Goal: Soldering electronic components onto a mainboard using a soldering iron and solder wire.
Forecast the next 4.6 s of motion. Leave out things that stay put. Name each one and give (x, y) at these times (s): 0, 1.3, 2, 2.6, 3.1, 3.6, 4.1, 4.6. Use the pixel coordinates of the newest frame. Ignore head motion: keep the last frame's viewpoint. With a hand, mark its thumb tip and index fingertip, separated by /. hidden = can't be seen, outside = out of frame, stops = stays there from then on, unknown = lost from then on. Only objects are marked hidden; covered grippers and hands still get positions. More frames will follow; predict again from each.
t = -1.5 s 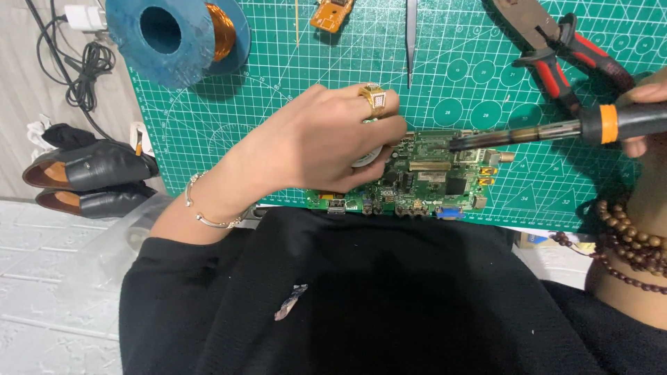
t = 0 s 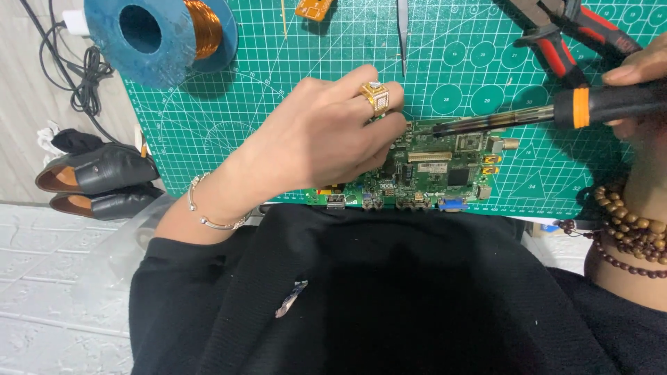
black and orange soldering iron: (575, 107) (559, 107) (566, 108) (576, 106) (582, 108) (577, 106) (589, 105) outside
small solder wire spool with white-green label: hidden hidden (367, 131) (365, 139) (366, 137) (367, 135) (355, 131) (349, 133)
left hand: (384, 125)/(389, 123) (383, 127)/(385, 123) (378, 119)/(378, 120) (378, 130)/(382, 118) (380, 129)/(387, 125) (363, 146)/(384, 121) (363, 137)/(370, 129) (372, 126)/(381, 106)
right hand: (620, 104)/(608, 75) (637, 70)/(599, 72) (610, 99)/(603, 73) (638, 102)/(610, 74) (622, 109)/(613, 75) (662, 89)/(611, 68) (662, 114)/(622, 75) outside

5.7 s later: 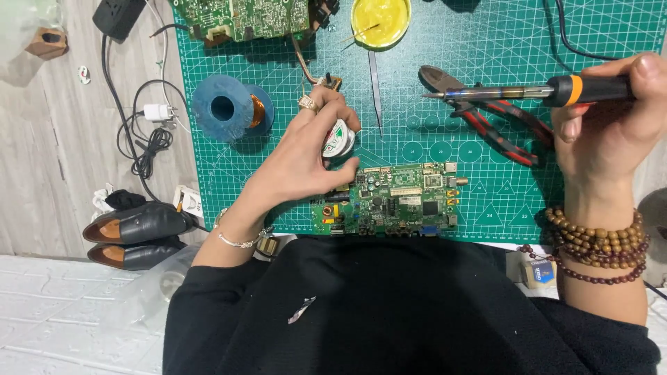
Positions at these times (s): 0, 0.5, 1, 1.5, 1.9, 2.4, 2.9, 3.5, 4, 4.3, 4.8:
black and orange soldering iron: (565, 91) (564, 90) (573, 83) (565, 55) (532, 56) (539, 48) (557, 43) (593, 43) (595, 101) (586, 146) (551, 156)
small solder wire spool with white-green label: (336, 139) (333, 133) (333, 141) (368, 151) (416, 136) (419, 133) (396, 142) (348, 169) (338, 179) (332, 177) (328, 178)
left hand: (352, 165)/(353, 130) (359, 136)/(356, 124) (366, 149)/(357, 146) (411, 150)/(402, 150) (464, 130)/(454, 134) (468, 133)/(463, 132) (430, 140)/(427, 133) (373, 161)/(371, 151) (357, 173)/(350, 175) stops
right hand: (650, 66)/(599, 80) (648, 65)/(597, 79) (658, 61)/(605, 72) (578, 119)/(572, 78) (472, 143)/(517, 101) (493, 121)/(541, 95) (501, 110)/(554, 88) (628, 104)/(601, 54) (613, 151)/(596, 153) (614, 161)/(600, 171) (609, 154)/(571, 131)

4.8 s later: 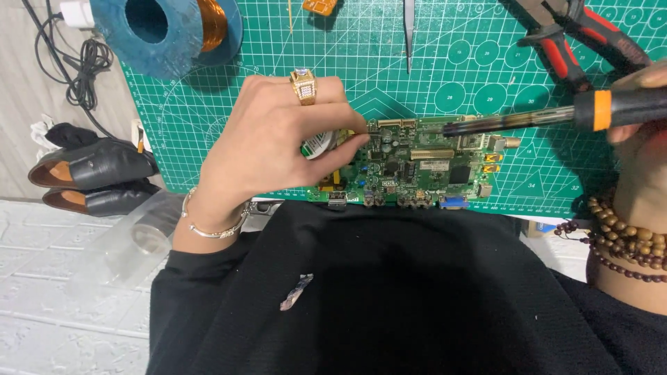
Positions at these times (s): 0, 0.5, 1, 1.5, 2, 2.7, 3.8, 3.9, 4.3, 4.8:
black and orange soldering iron: (596, 110) (579, 110) (565, 110) (559, 110) (569, 108) (570, 107) (566, 109) (566, 110) (568, 109) (571, 105)
right hand: outside/(630, 77) outside/(618, 76) (658, 85)/(614, 80) (653, 85)/(616, 77) (657, 87)/(614, 75) (661, 94)/(612, 76) (659, 85)/(615, 78) (657, 88)/(613, 76) (662, 84)/(614, 72) (665, 84)/(617, 74)

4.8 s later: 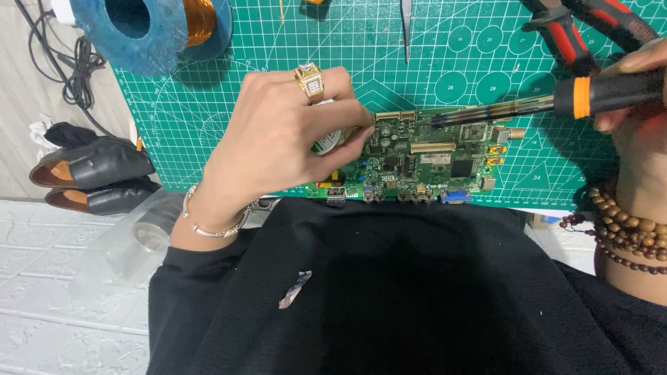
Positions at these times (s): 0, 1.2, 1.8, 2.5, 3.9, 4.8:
right hand: outside/(626, 64) outside/(622, 68) (662, 77)/(619, 69) outside/(623, 65) outside/(617, 67) (660, 80)/(615, 70)

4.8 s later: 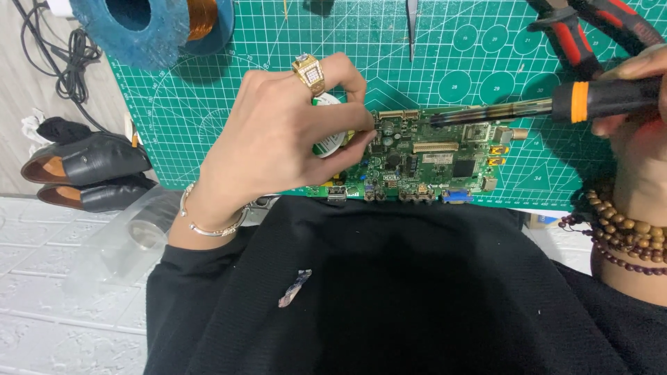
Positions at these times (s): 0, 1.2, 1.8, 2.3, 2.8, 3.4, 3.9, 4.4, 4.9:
black and orange soldering iron: (575, 102) (596, 95) (627, 105) (621, 109) (611, 112) (595, 111) (600, 107) (602, 105) (589, 108)
small solder wire spool with white-green label: (328, 127) (337, 126) (337, 134) (349, 132) (348, 139) (351, 137) stops
left hand: (363, 119)/(351, 129) (370, 121)/(358, 128) (366, 130)/(351, 139) (363, 127)/(350, 137) (369, 138)/(352, 147) (373, 131)/(359, 140) (374, 127)/(359, 138) (378, 124)/(362, 134) (376, 124)/(364, 135)
right hand: outside/(624, 66) outside/(647, 58) outside outside outside outside outside outside outside/(658, 77)

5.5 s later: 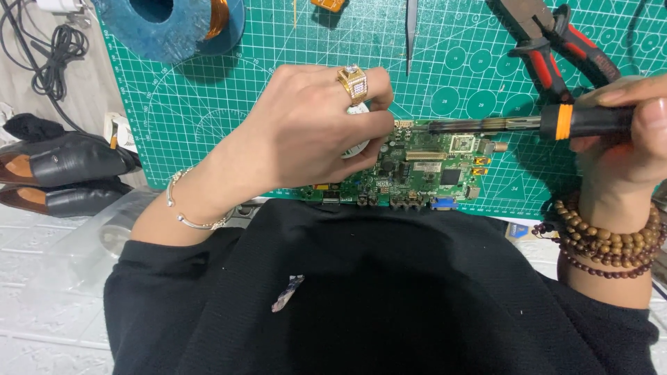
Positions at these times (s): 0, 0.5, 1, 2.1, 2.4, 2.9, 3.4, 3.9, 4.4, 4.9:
right hand: (654, 106)/(616, 99) (647, 105)/(609, 98) (649, 105)/(608, 97) (644, 104)/(604, 97) (641, 106)/(604, 99) (643, 109)/(606, 99) (643, 107)/(603, 96) (641, 106)/(604, 98) (638, 107)/(601, 99) (635, 107)/(598, 99)

